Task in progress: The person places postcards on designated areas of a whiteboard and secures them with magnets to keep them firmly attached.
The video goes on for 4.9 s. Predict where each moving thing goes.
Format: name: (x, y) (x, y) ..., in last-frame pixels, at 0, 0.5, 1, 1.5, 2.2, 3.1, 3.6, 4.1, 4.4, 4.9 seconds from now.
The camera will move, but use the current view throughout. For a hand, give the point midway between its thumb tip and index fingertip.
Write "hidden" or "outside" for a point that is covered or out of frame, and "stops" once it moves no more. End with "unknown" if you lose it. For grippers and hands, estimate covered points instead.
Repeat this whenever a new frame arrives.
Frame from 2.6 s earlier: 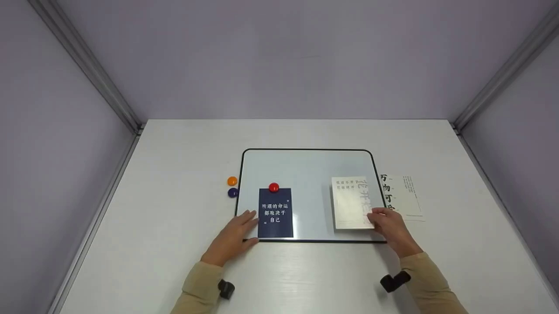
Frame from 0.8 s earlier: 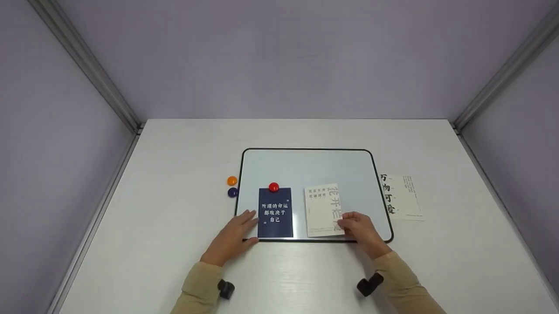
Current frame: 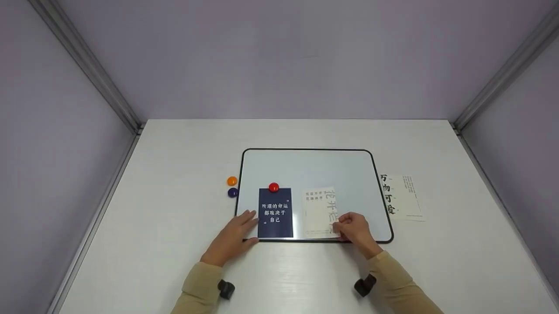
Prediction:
right hand: (336, 223) (334, 223) (330, 224) (330, 225) (330, 224) (320, 234) (316, 236) stops

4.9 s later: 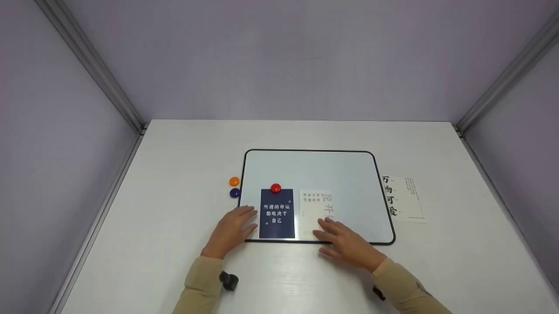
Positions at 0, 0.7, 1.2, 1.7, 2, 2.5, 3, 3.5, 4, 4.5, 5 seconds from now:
left hand: (258, 216) (247, 204) (242, 199) (236, 196) (235, 194) (235, 193) (236, 192) (237, 192) (237, 192) (239, 191) (246, 191)

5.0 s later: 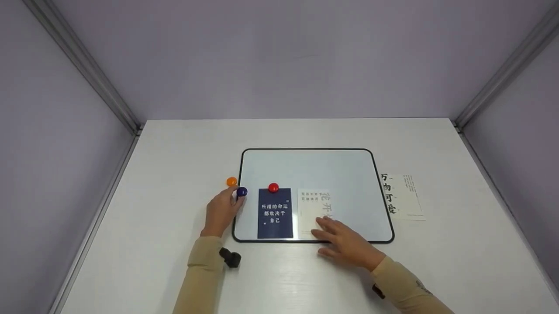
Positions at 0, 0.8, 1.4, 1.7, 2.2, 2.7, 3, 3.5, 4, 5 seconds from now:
round dark blue magnet: (242, 192) (258, 192) (270, 195) (273, 196) (279, 196) (284, 195) (287, 195) (292, 194) (297, 193) (309, 188)
left hand: (243, 191) (258, 192) (271, 194) (274, 194) (280, 194) (284, 194) (288, 194) (292, 194) (298, 192) (310, 186)

